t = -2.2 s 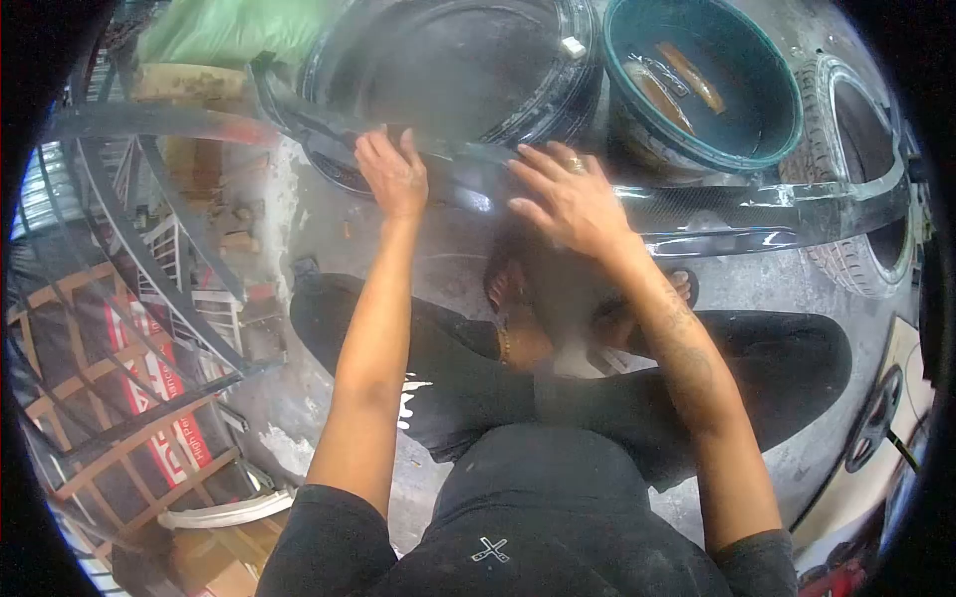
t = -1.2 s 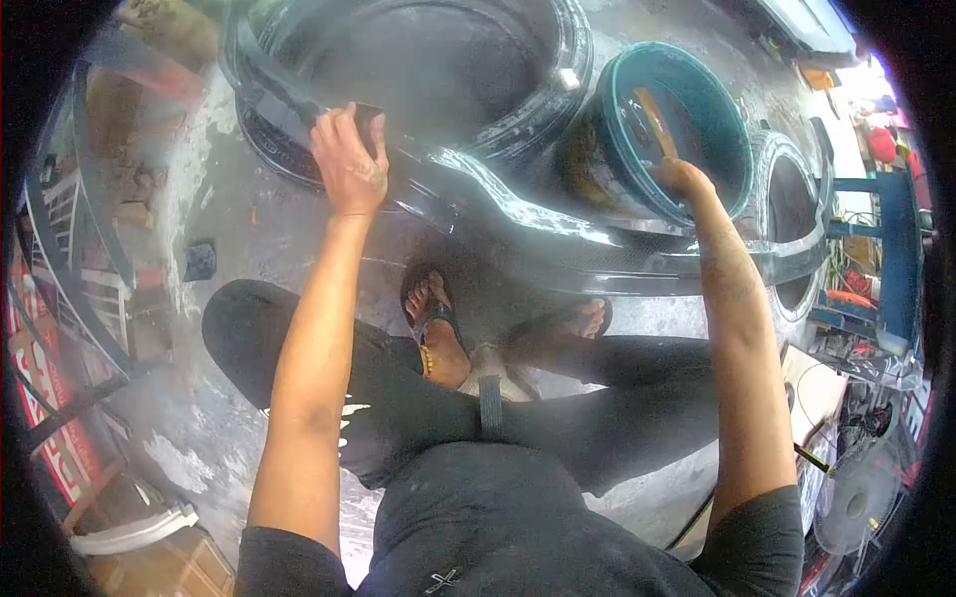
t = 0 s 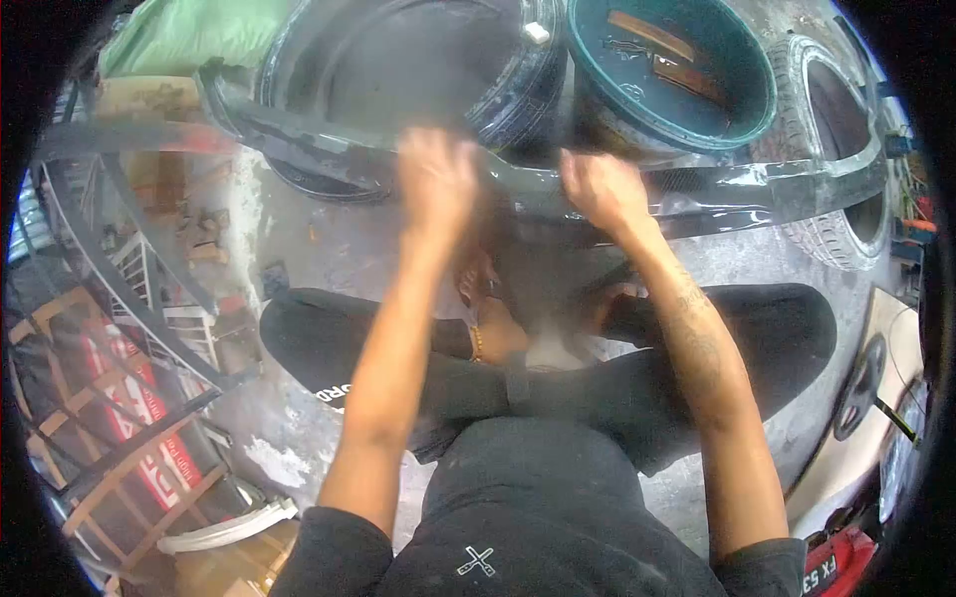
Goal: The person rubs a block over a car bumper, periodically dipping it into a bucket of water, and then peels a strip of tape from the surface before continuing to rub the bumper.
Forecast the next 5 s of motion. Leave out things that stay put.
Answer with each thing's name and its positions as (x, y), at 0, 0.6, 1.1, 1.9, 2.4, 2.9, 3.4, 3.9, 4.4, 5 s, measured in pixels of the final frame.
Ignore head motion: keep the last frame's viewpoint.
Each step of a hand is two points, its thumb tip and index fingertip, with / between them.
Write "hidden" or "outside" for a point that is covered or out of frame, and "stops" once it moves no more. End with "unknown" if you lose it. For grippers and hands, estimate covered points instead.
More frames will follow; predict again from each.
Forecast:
long black carbon-fiber bumper lip: (535, 194) (544, 200) (542, 202) (526, 197) (530, 193) (524, 192) (525, 191) (525, 193) (522, 187) (564, 217)
small dark sanding block: (439, 146) (484, 159) (454, 144) (358, 140) (434, 146) (387, 132) (418, 146) (394, 124) (394, 148) (397, 167)
left hand: (468, 146)/(446, 132) (512, 165)/(494, 160) (479, 143)/(465, 137) (384, 124)/(350, 127) (455, 142)/(434, 138) (410, 124)/(382, 121) (433, 138)/(406, 131) (419, 114)/(391, 114) (415, 134)/(381, 138) (419, 155)/(386, 153)
right hand: (562, 154)/(580, 181) (567, 155)/(579, 180) (567, 155)/(580, 181) (569, 155)/(581, 181) (567, 154)/(580, 180) (567, 153)/(582, 180) (567, 152)/(583, 180) (569, 154)/(583, 180) (569, 154)/(583, 181) (574, 146)/(597, 153)

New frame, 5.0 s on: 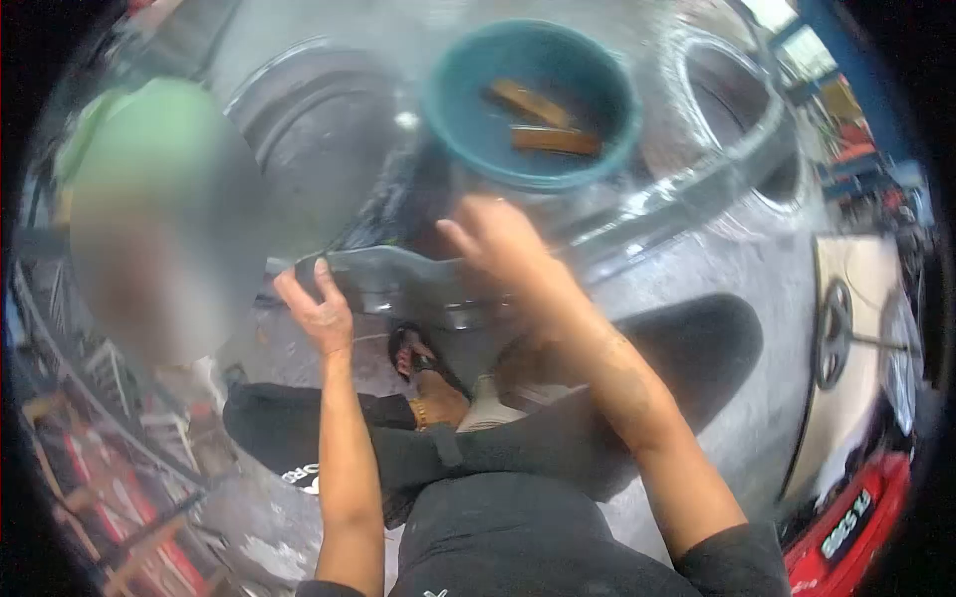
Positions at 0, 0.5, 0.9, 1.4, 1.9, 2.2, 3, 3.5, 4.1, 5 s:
long black carbon-fiber bumper lip: (456, 287) (398, 281) (379, 279) (373, 283) (351, 285) (365, 286) (391, 278) (383, 271) (413, 273) (402, 274)
small dark sanding block: (306, 275) (257, 265) (257, 264) (256, 265) (226, 279) (227, 276) (224, 275) (261, 256) (321, 264) (312, 265)
small white soap-like block: (406, 119) (363, 158) (326, 197) (291, 227) (262, 254) (300, 262) (409, 118) stops
left hand: (321, 261)/(296, 264) (262, 250)/(251, 259) (261, 253)/(249, 259) (261, 253)/(250, 260) (225, 267)/(223, 277) (227, 265)/(224, 279) (229, 262)/(224, 276) (274, 249)/(250, 250) (334, 262)/(318, 250) (328, 260)/(308, 255)
right hand: (442, 224)/(467, 224) (404, 140)/(392, 122) (337, 209)/(323, 191) (313, 263)/(312, 261) (271, 253)/(267, 251) (305, 258)/(303, 253) (371, 239)/(408, 230) (375, 293)/(412, 255) (385, 283)/(412, 253) (383, 286)/(412, 255)

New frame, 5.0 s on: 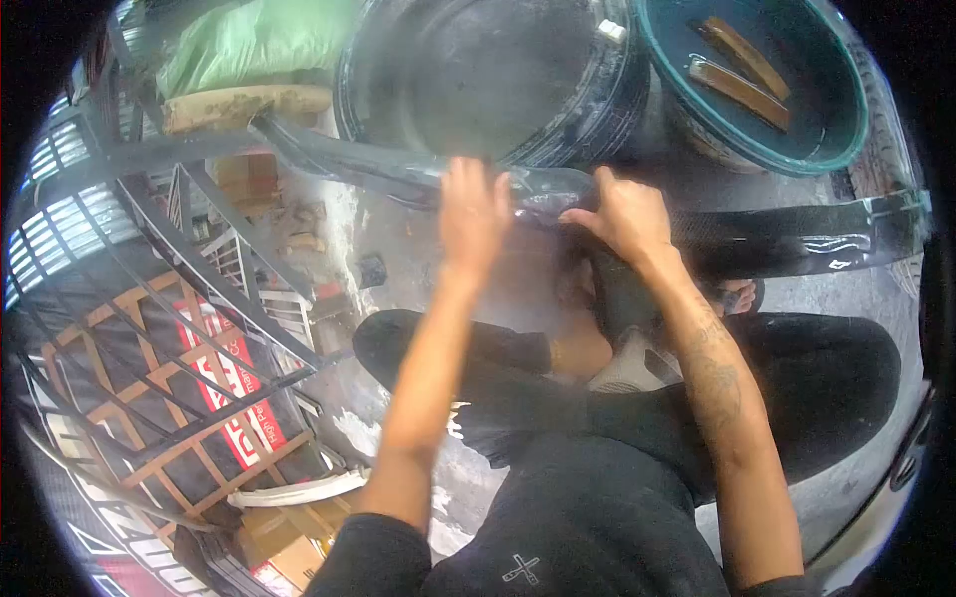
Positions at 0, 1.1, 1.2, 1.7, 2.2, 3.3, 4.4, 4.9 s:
long black carbon-fiber bumper lip: (590, 209) (586, 209) (589, 205) (590, 208) (608, 210) (642, 201) stops
small dark sanding block: (484, 179) (372, 156) (462, 165) (397, 160) (507, 196) (483, 141) (485, 141) (459, 138)
left hand: (504, 177)/(480, 167) (399, 150)/(382, 149) (480, 160)/(462, 158) (441, 160)/(425, 160) (525, 197)/(499, 179) (504, 133)/(480, 136) (504, 133)/(477, 134) (477, 136)/(453, 133)
right hand: (566, 218)/(604, 190) (564, 217)/(603, 188) (564, 217)/(605, 189) (565, 217)/(603, 188) (569, 217)/(606, 189) (552, 190)/(589, 165) stops

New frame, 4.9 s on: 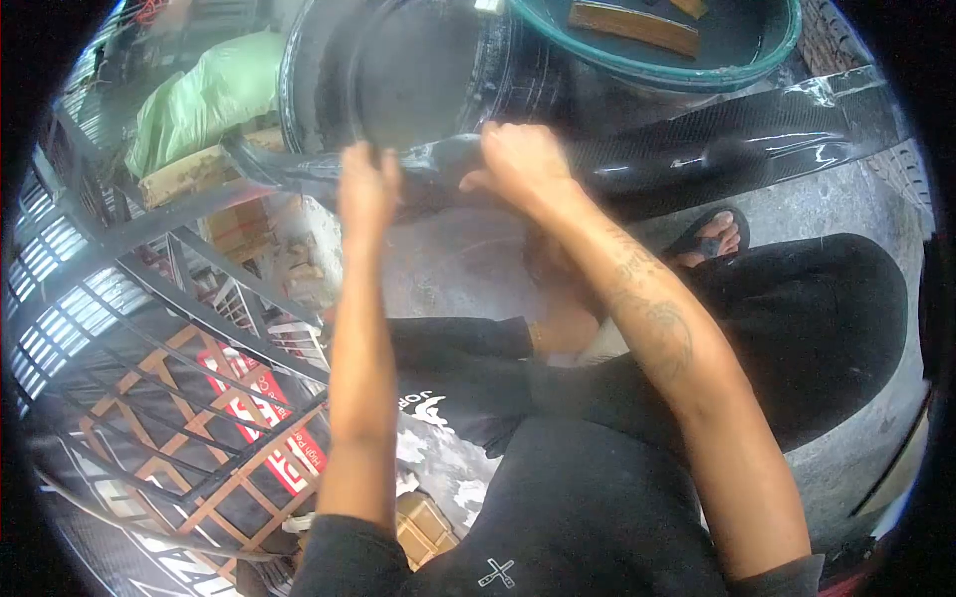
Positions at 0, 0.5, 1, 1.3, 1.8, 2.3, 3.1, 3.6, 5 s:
long black carbon-fiber bumper lip: (571, 172) (566, 167) (547, 165) (549, 169) (539, 192) (531, 192) (527, 192) (527, 188) (629, 190)
small dark sanding block: (375, 158) (400, 164) (405, 157) (400, 158) (355, 237) (374, 198) (382, 196) (415, 199) outside
left hand: (389, 152)/(370, 154) (414, 153)/(394, 156) (413, 149)/(395, 150) (406, 147)/(388, 148) (369, 223)/(355, 226) (391, 186)/(379, 180) (399, 186)/(387, 189) (431, 196)/(420, 189) outside
right hand: (469, 186)/(498, 152) (468, 183)/(497, 149) (465, 182)/(495, 142) (466, 181)/(501, 143) (493, 209)/(527, 166) (498, 209)/(529, 169) (497, 205)/(525, 165) (498, 205)/(527, 166) (494, 209)/(508, 163)

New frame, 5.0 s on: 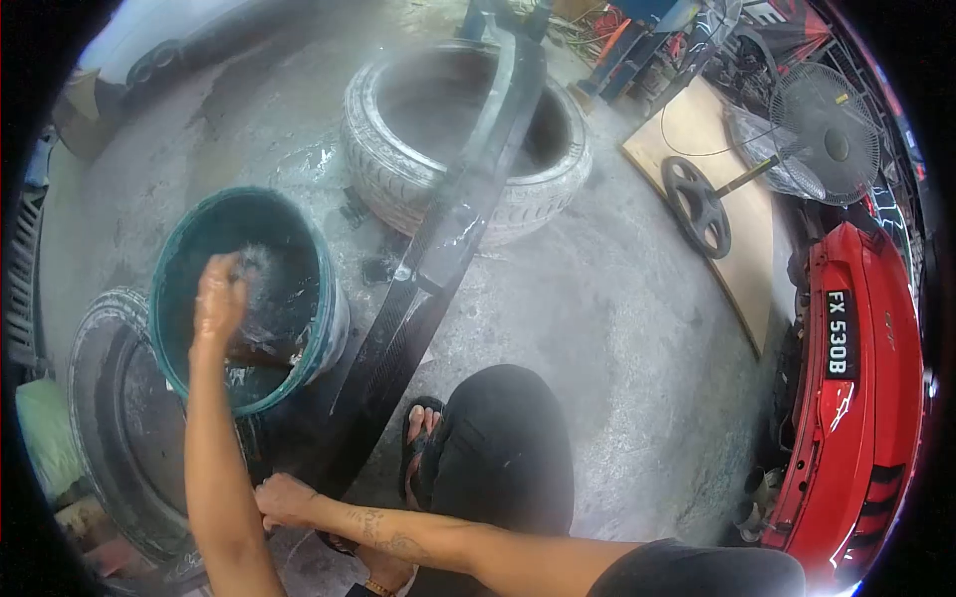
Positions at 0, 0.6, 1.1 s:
long black carbon-fiber bumper lip: (336, 455) (290, 497) (268, 511)
small dark sanding block: (235, 272) (207, 545) (188, 555)
left hand: (240, 274)/(236, 254) (217, 540)/(193, 532) (199, 549)/(188, 544)

